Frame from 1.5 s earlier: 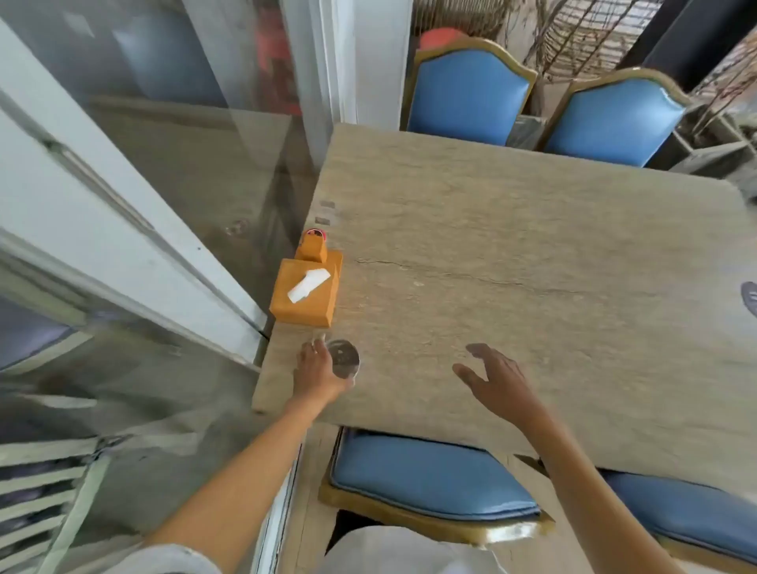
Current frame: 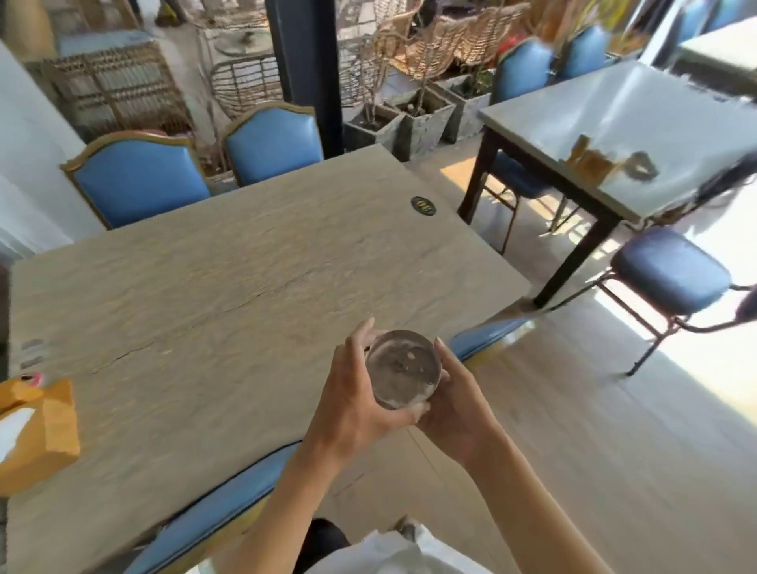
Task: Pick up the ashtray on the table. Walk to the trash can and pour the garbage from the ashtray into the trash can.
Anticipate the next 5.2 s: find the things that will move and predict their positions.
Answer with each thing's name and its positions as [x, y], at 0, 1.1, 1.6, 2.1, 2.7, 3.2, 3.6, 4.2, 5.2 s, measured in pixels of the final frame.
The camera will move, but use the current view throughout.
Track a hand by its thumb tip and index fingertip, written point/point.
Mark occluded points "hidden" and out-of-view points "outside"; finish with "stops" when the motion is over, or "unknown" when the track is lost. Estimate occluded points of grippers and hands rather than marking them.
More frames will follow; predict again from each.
round metal ashtray: [402, 369] [627, 268] [647, 212] [602, 182] [530, 171] [493, 218] [481, 243] [476, 258] [474, 262]
left hand: [429, 410]/[371, 315] [545, 273]/[531, 256] [586, 230]/[569, 222] [561, 207]/[544, 206] [495, 216]/[483, 222] [471, 259]/[465, 267] [462, 278]/[460, 284] stops
right hand: [435, 343]/[395, 355] [652, 247]/[607, 261] [664, 191]/[627, 210] [609, 164]/[586, 184] [532, 157]/[519, 175] [489, 209]/[483, 221] [477, 234]/[475, 244] [467, 248]/[473, 262] [467, 264]/[475, 259]

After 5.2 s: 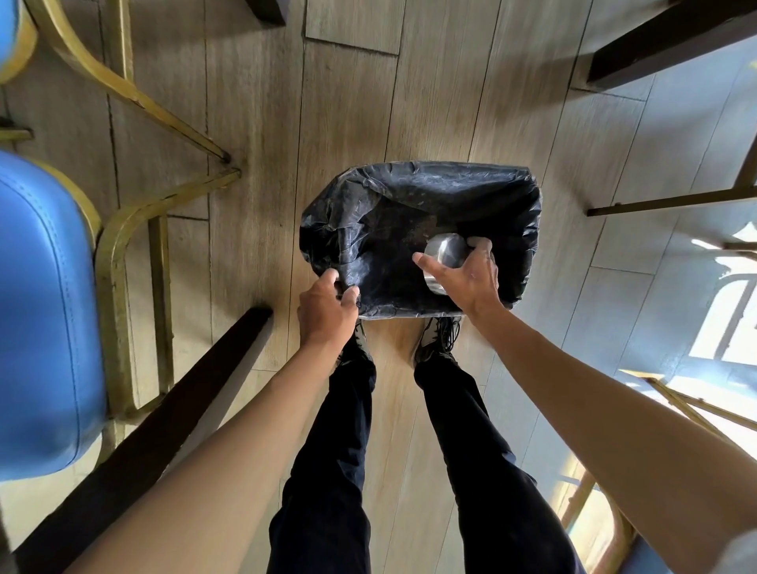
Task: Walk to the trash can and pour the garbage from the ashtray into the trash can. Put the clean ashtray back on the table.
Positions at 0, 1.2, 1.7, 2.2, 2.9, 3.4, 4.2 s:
round metal ashtray: [445, 260] [468, 251] [545, 299] hidden hidden hidden hidden
left hand: [352, 287]/[339, 281] [357, 289]/[331, 272] [357, 339]/[333, 319] outside unknown
right hand: [414, 257]/[467, 243] [478, 224]/[461, 234] [595, 281]/[523, 275] unknown

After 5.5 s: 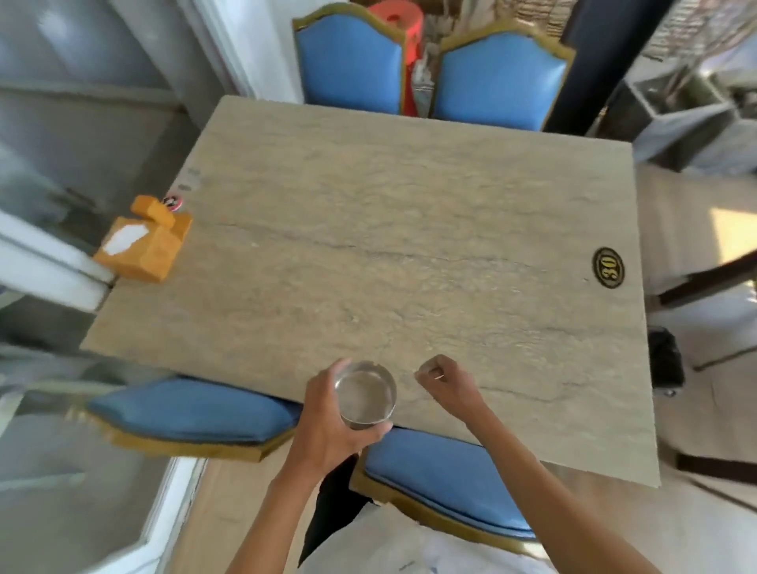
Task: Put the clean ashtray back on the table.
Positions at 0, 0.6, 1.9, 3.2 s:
round metal ashtray: [364, 394] [332, 280] [364, 225] [362, 215]
left hand: [392, 431]/[354, 361] [355, 316]/[337, 274] [376, 255]/[351, 227] [333, 337]/[329, 319]
right hand: [418, 373]/[422, 375] [375, 352]/[400, 310] [380, 347]/[401, 308] [374, 343]/[401, 312]

